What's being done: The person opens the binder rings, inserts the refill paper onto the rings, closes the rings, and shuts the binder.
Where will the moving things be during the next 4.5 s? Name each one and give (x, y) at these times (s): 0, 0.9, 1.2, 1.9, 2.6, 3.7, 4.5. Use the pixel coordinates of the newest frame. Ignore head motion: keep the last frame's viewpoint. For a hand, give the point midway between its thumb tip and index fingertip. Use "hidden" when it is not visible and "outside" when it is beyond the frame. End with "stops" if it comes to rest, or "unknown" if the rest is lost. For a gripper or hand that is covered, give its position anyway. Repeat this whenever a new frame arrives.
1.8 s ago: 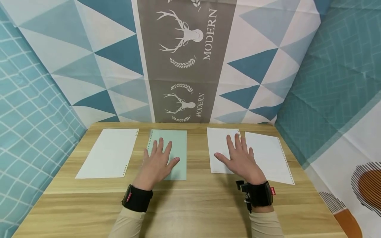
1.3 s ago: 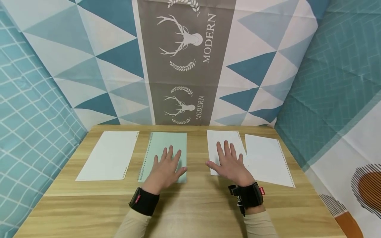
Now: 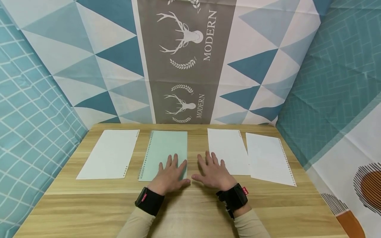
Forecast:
mint green ring binder: (166, 154) (166, 154) (166, 154) (166, 154) (174, 157) (170, 154) (169, 155)
left hand: (184, 172) (184, 173) (185, 176) (191, 175) (192, 172) (148, 143) (127, 157)
right hand: (192, 166) (191, 172) (192, 174) (193, 175) (189, 179) (194, 174) (195, 176)

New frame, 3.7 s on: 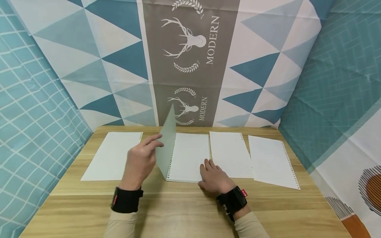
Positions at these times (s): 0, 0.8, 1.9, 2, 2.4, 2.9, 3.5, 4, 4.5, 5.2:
left hand: (152, 145) (130, 158) (133, 172) (132, 171) (135, 169) (165, 171) (165, 176) stops
right hand: (197, 175) (198, 178) (199, 177) (199, 176) (195, 175) (178, 185) (174, 183) (167, 186) stops

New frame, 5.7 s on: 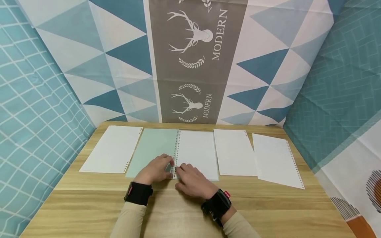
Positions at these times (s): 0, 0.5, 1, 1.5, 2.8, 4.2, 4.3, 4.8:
left hand: (169, 173) (169, 173) (168, 174) (168, 174) (167, 173) (173, 143) stops
right hand: (171, 178) (171, 177) (170, 176) (171, 177) (170, 175) (174, 142) stops

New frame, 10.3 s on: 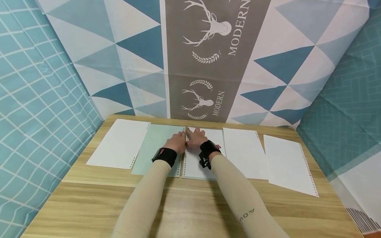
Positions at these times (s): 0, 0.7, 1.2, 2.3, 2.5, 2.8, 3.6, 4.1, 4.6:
white punched refill sheet: (245, 153) (245, 153) (245, 153) (246, 153) (246, 153) (248, 152) (255, 150) (252, 151) (255, 145)
left hand: (181, 138) (182, 142) (185, 161) (193, 163) stops
right hand: (182, 135) (202, 156) (232, 149) (232, 158) (232, 159) (234, 152) (239, 154) (240, 153) (247, 146)

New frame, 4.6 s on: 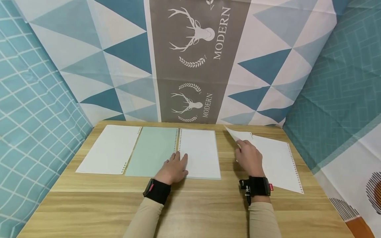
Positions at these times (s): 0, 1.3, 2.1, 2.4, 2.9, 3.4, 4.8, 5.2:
white punched refill sheet: (243, 144) (230, 143) (219, 140) (217, 139) (211, 142) (210, 139) (207, 142) (213, 141)
left hand: (183, 164) (177, 157) (176, 153) (176, 151) (174, 151) (173, 160) (177, 158) (178, 162)
right hand: (235, 145) (247, 146) (233, 149) (233, 146) (227, 148) (226, 147) (223, 149) (227, 149)

